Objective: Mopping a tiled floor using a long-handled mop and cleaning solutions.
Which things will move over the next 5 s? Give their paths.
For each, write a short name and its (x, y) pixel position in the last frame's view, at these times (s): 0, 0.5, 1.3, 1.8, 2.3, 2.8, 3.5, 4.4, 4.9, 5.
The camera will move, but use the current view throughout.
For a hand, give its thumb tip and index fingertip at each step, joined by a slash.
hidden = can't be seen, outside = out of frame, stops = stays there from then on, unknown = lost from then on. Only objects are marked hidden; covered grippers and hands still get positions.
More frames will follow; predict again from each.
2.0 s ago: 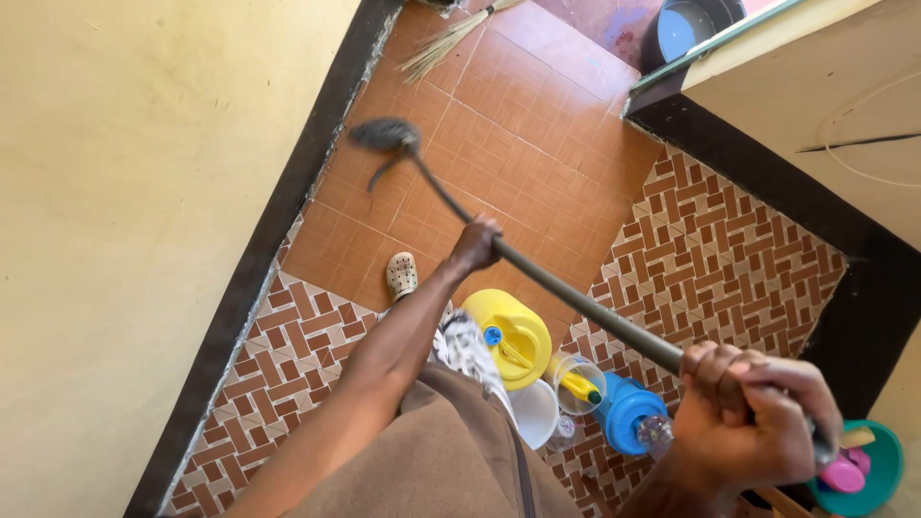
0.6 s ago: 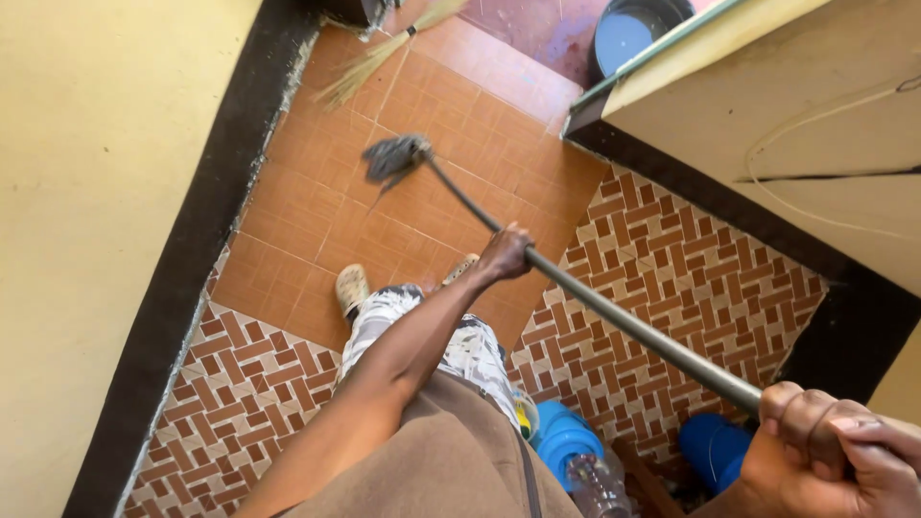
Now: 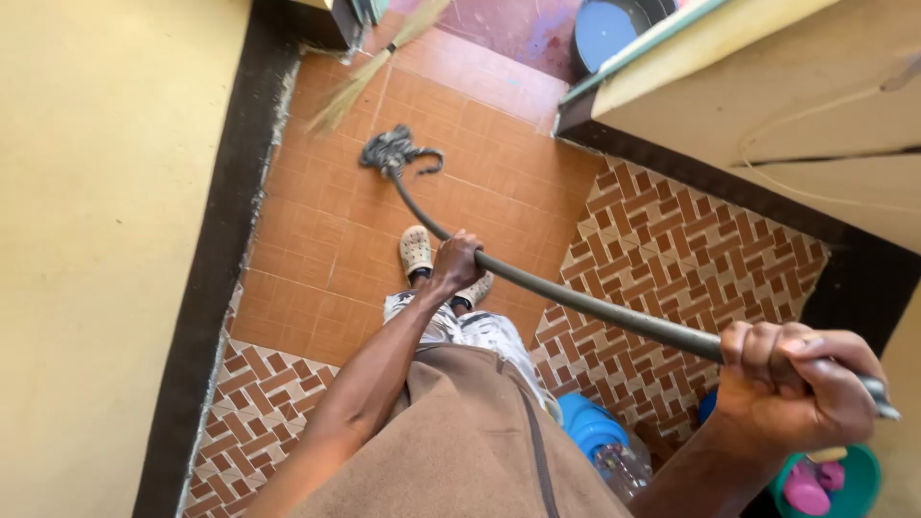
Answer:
long-handled gray mop: (486, 262) (455, 192) (455, 188) (526, 220) (681, 218) (537, 265) (668, 299) (606, 214) (576, 277) (574, 282)
left hand: (485, 250)/(475, 262) (469, 197)/(462, 198) (467, 194)/(459, 202) (509, 211)/(503, 215) (630, 215)/(626, 212) (499, 239)/(496, 245) (626, 275)/(622, 273) (581, 177)/(566, 185) (564, 254)/(540, 263) (566, 262)/(541, 271)
right hand: (815, 359)/(793, 350) (739, 236)/(717, 244) (687, 309)/(664, 292) (807, 300)/(781, 293) outside (800, 351)/(787, 348) outside outside/(910, 421) outside outside/(916, 318)

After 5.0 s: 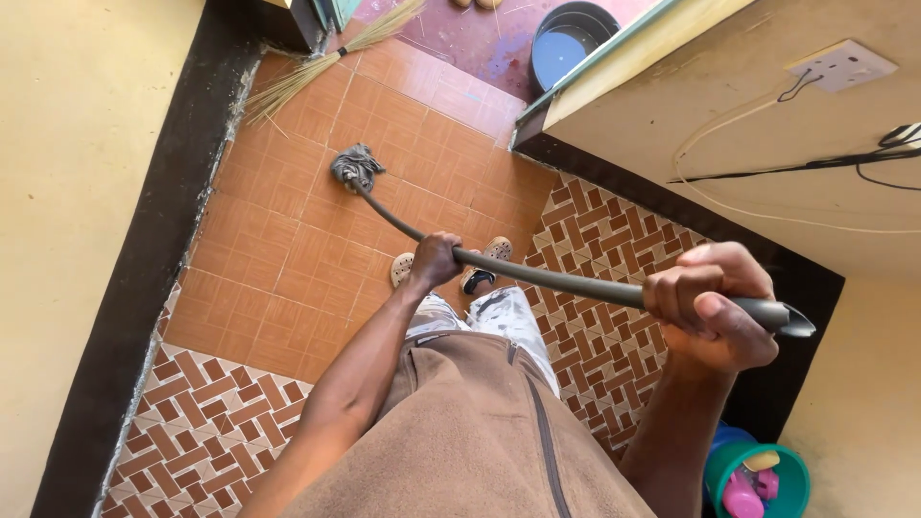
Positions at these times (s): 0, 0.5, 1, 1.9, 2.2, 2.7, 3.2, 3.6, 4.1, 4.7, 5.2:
long-handled gray mop: (468, 258) (503, 244) (592, 275) (459, 255) (383, 186) (332, 261) (427, 229) (553, 190) (582, 231) (421, 234) (585, 188)
left hand: (481, 248)/(458, 258) (491, 226)/(487, 237) (573, 274)/(565, 278) (440, 248)/(448, 248) (375, 177)/(380, 177) (352, 247)/(344, 252) (439, 218)/(428, 226) (536, 188)/(537, 195) (563, 238)/(557, 242) (426, 229)/(414, 242) (570, 188)/(561, 195)
right hand: (723, 300)/(704, 252) (845, 312)/(770, 347) outside/(908, 455) (653, 311)/(644, 300) (611, 257)/(571, 236) (430, 217)/(380, 202) (564, 258)/(584, 299) (805, 262)/(784, 309) outside (623, 126)/(623, 187) outside/(870, 272)

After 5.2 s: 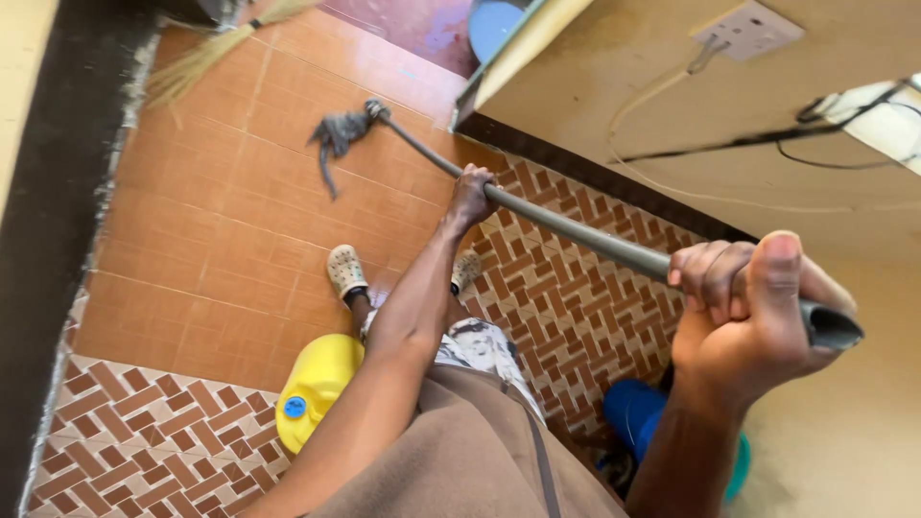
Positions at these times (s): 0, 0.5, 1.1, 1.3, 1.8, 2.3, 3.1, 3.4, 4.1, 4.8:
long-handled gray mop: (502, 199) (500, 288) (381, 266) (413, 274) (529, 265) (617, 288) (342, 248) (359, 262) (613, 277) (360, 235)
left hand: (502, 187)/(494, 195) (491, 278)/(487, 276) (391, 230)/(377, 242) (424, 235)/(407, 255) (514, 245)/(507, 252) (599, 293)/(592, 291) (353, 231)/(342, 241) (361, 244)/(355, 249) (582, 274)/(577, 275) (363, 224)/(359, 230)
right hand: (790, 236)/(739, 317) (811, 372)/(792, 428) (764, 332)/(661, 278) (731, 361)/(572, 313) outside/(776, 340) outside (628, 229)/(553, 229) (609, 213)/(525, 227) outside/(911, 413) (679, 204)/(635, 241)

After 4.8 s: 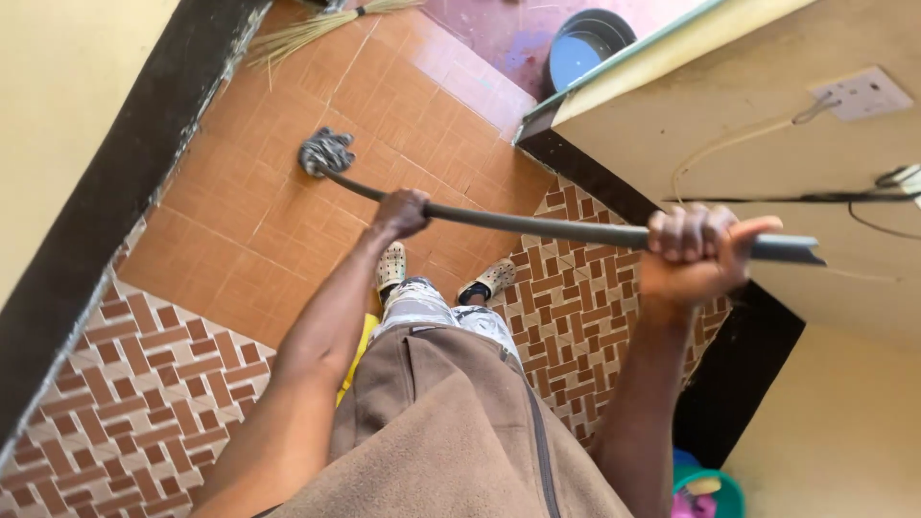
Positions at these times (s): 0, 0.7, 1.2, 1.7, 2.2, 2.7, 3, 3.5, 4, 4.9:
long-handled gray mop: (439, 211) (444, 224) (550, 273) (445, 251) (337, 242) (513, 238) (588, 277) (506, 281) (361, 249) (544, 312)
left hand: (429, 209)/(424, 214) (432, 203)/(424, 223) (543, 267)/(539, 270) (443, 247)/(439, 252) (338, 226)/(333, 236) (495, 218)/(489, 224) (562, 263)/(555, 266) (482, 275)/(484, 271) (350, 227)/(351, 227) (529, 303)/(523, 302)
right hand: (761, 222)/(709, 252) (635, 155)/(623, 228) (824, 322)/(774, 371) (758, 307)/(730, 350) (470, 185)/(476, 235) (753, 329)/(716, 379) (878, 412)/(808, 453) (790, 393)/(772, 426) (537, 228)/(529, 277) (839, 470)/(800, 513)

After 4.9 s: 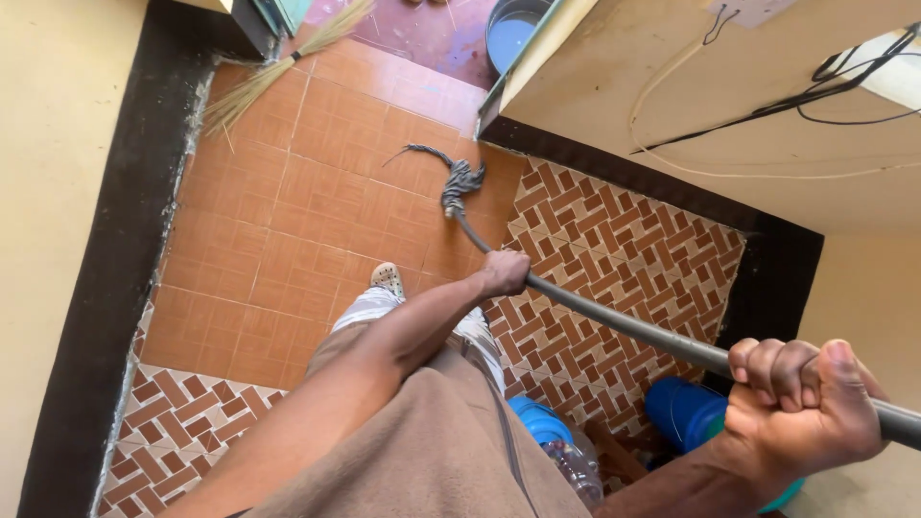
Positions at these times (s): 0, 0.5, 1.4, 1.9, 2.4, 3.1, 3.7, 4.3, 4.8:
long-handled gray mop: (538, 283) (480, 216) (474, 255) (535, 257) (635, 293) (446, 296) (371, 216) (474, 184) (460, 266)
left hand: (528, 280)/(523, 280) (474, 201)/(472, 204) (473, 235)/(466, 240) (530, 235)/(531, 240) (611, 297)/(605, 297) (441, 282)/(437, 283) (388, 194)/(385, 190) (457, 169)/(453, 182) (460, 248)/(453, 257)
right hand: (834, 361)/(808, 411) (627, 482)/(617, 400) (619, 316)/(595, 317) (680, 374)/(673, 352) (912, 401)/(884, 391) (620, 380)/(593, 381) (524, 444)/(534, 377) outside (811, 469)/(814, 465)

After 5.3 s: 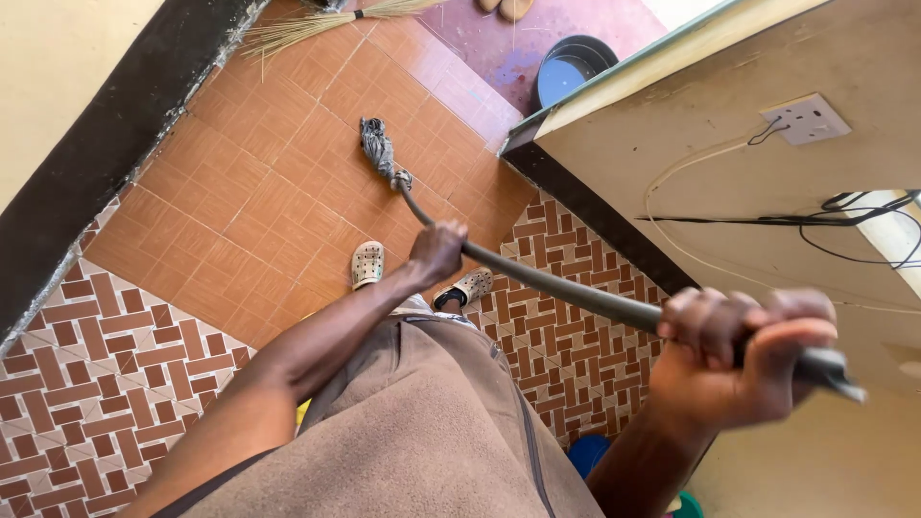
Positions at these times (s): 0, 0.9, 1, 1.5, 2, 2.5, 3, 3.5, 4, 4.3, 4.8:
long-handled gray mop: (475, 252) (449, 181) (445, 193) (456, 251) (404, 240) (354, 211) (496, 211) (420, 264) (304, 208) (424, 206) (510, 333)
left hand: (460, 242)/(460, 239) (442, 162)/(437, 162) (440, 173)/(434, 176) (439, 242)/(440, 245) (402, 230)/(394, 242) (364, 197)/(353, 205) (493, 209)/(486, 210) (419, 256)/(407, 262) (311, 216)/(310, 206) (414, 213)/(415, 205) (488, 326)/(483, 326)
right hand: (810, 337)/(756, 331) (615, 365)/(629, 346) (656, 357)/(667, 337) (627, 327)/(612, 310) (585, 291)/(575, 328) (406, 274)/(435, 304) (610, 293)/(586, 323) (621, 359)/(599, 397) (320, 226)/(352, 262) (503, 272)/(504, 309) (688, 449)/(651, 462)

